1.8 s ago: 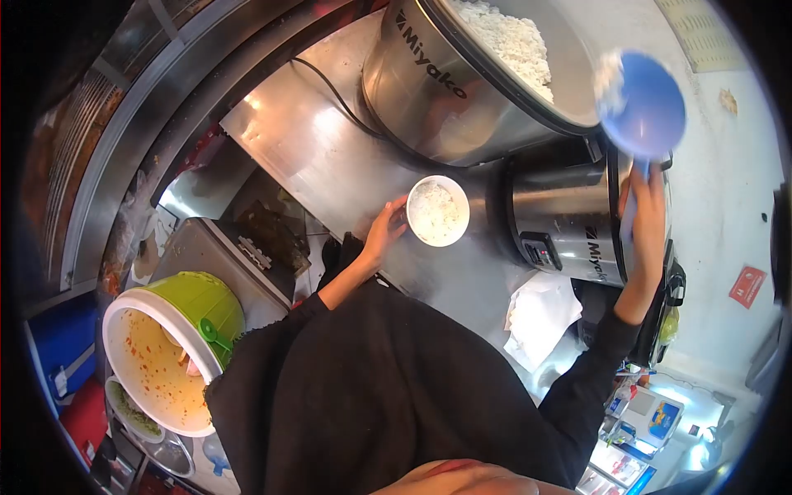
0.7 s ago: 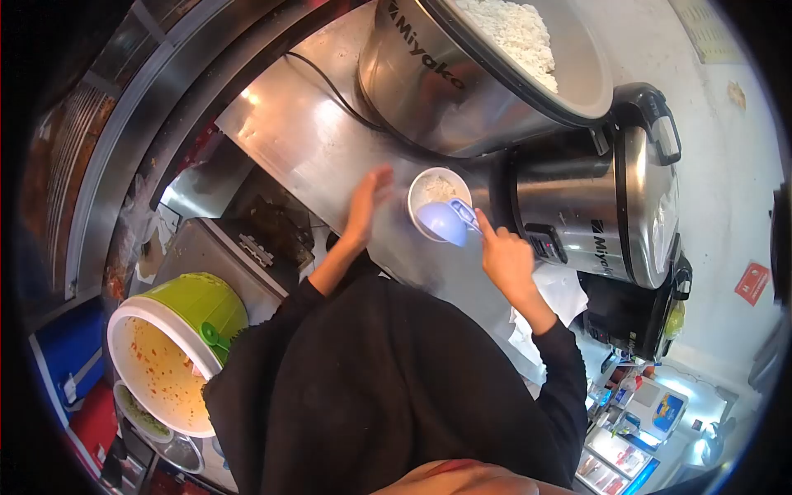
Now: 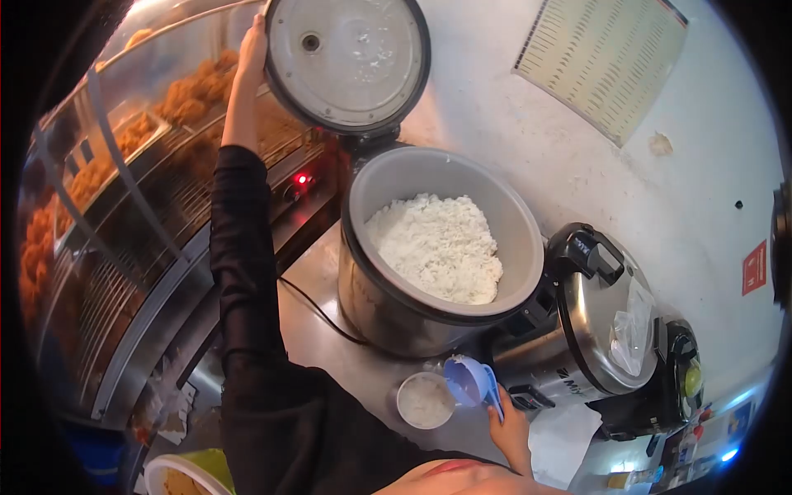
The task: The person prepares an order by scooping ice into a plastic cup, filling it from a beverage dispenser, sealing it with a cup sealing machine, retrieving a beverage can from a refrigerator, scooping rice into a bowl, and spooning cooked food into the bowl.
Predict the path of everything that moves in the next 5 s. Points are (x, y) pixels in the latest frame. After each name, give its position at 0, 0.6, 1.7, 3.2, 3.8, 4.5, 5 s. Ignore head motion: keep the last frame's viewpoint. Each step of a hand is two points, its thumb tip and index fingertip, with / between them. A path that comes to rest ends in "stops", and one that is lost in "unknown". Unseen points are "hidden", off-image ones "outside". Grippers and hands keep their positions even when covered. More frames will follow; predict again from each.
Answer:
blue plastic rice scoop: (470, 381) (492, 397) (645, 283) (635, 290) stops
blue and white paper bowl of rice: (426, 400) (426, 400) (426, 400) (482, 491) (514, 494) outside outside
large steel rice cooker lid: (348, 59) (446, 89) (548, 295) (548, 295) (548, 295) hidden hidden
left hand: (258, 15)/(282, 24) (379, 42)/(374, 4) (404, 398)/(393, 380) (513, 478)/(500, 483) (538, 489)/(535, 482) outside outside
right hand: (492, 409)/(501, 387) (507, 428)/(519, 409) (634, 320)/(643, 311) outside outside outside outside

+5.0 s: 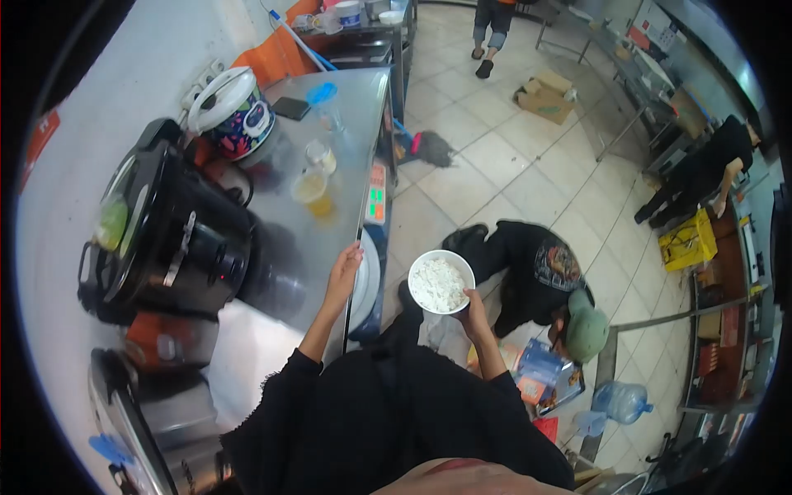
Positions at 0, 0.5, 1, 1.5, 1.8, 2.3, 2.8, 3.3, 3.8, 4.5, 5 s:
blue and white paper bowl of rice: (441, 282) (434, 130) (362, 88) stops
white divided bowl insert: (391, 16) (391, 16) (391, 16) (391, 16) (391, 16) (391, 16) (390, 15) (390, 17) (387, 9) (396, 13) (347, 89)
left hand: (357, 255)/(357, 244) (406, 171)/(410, 170) (413, 103)/(410, 103) (430, 73)/(429, 78) (414, 42)/(414, 47) (400, 23)/(391, 23) (398, 19)/(389, 23) (398, 19)/(389, 21) (394, 18)/(388, 20) (396, 12)/(387, 18) (353, 89)/(345, 100)
right hand: (465, 290)/(454, 285) (453, 128)/(449, 139) (369, 80)/(369, 82) (376, 47)/(375, 52) (404, 18)/(402, 18) (401, 18)/(400, 19) (399, 16)/(399, 18) (399, 19)/(397, 21) (392, 5)/(392, 7) (406, 7)/(399, 6) (343, 79)/(327, 77)

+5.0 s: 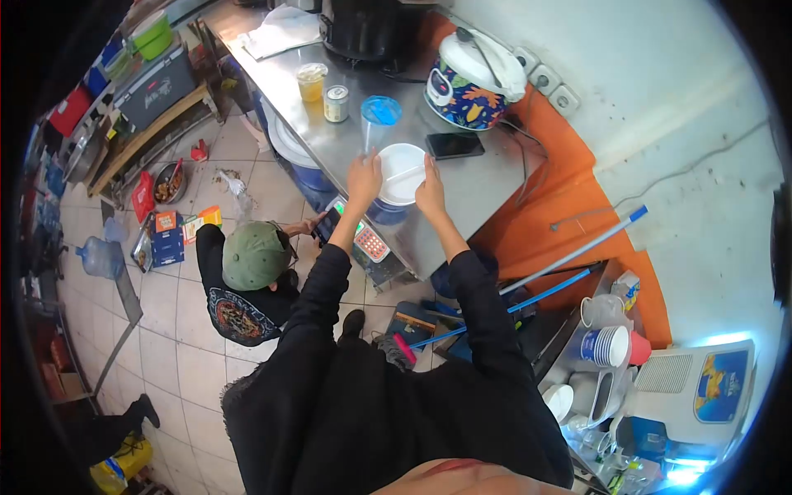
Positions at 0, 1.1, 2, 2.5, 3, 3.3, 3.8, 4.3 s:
blue and white paper bowl of rice: (390, 205) (395, 183) (400, 194) (403, 189) (405, 194) (409, 195) (316, 183) (304, 159)
white divided bowl insert: (400, 173) (396, 180) (402, 187) (403, 185) (405, 191) (408, 192) (317, 173) (302, 155)
white lid of floral cooker: (484, 63) (484, 63) (475, 69) (519, 45) (549, 69) (548, 57) stops
dark metal ladle: (480, 53) (480, 53) (460, 33) (531, 19) (567, 76) (497, 63) (481, 36) (480, 62)
left hand: (376, 158)/(373, 148) (375, 168)/(377, 169) (373, 175)/(375, 177) (375, 172)/(377, 173) (382, 183)/(377, 172) (390, 191)/(385, 184) (291, 174)/(299, 182) (279, 163)/(282, 165)
right hand: (425, 183)/(429, 153) (398, 171)/(415, 157) (478, 43)/(473, 31) (541, 35)/(550, 20) (569, 70)/(591, 64) (524, 59)/(527, 47) (480, 17)/(483, 21) (478, 62)/(476, 62)

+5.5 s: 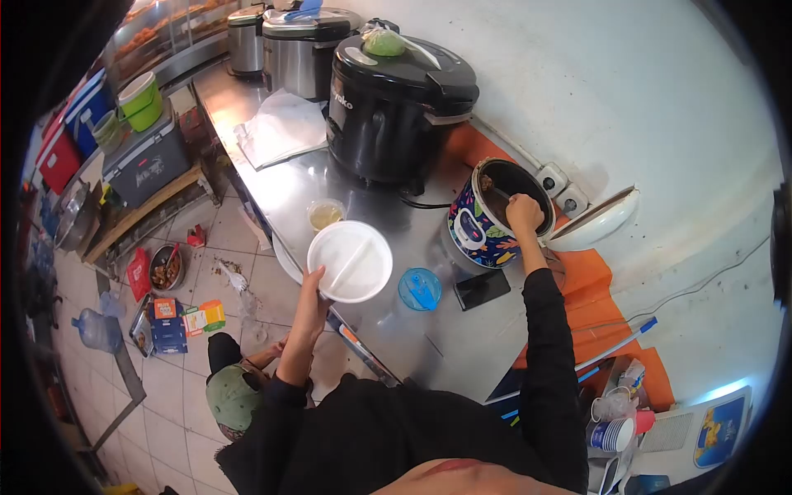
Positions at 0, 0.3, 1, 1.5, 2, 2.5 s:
blue and white paper bowl of rice: (349, 264) (403, 212) (438, 192) (434, 186) (429, 186) (409, 189)
white divided bowl insert: (350, 261) (406, 203) (442, 182) (437, 177) (430, 178) (411, 181)
dark metal ladle: (497, 194) (504, 189) (501, 178) (464, 194) (464, 194) (516, 209)
left hand: (318, 267)/(325, 260) (380, 199)/(374, 193) (425, 173)/(415, 172) (416, 171)/(407, 168) (407, 173)/(400, 167) (388, 175)/(384, 172)
right hand: (513, 199)/(514, 201) (520, 207)/(519, 209) (520, 208)/(520, 205) (498, 220)/(497, 206) (511, 209)/(503, 200) (528, 203)/(528, 207)

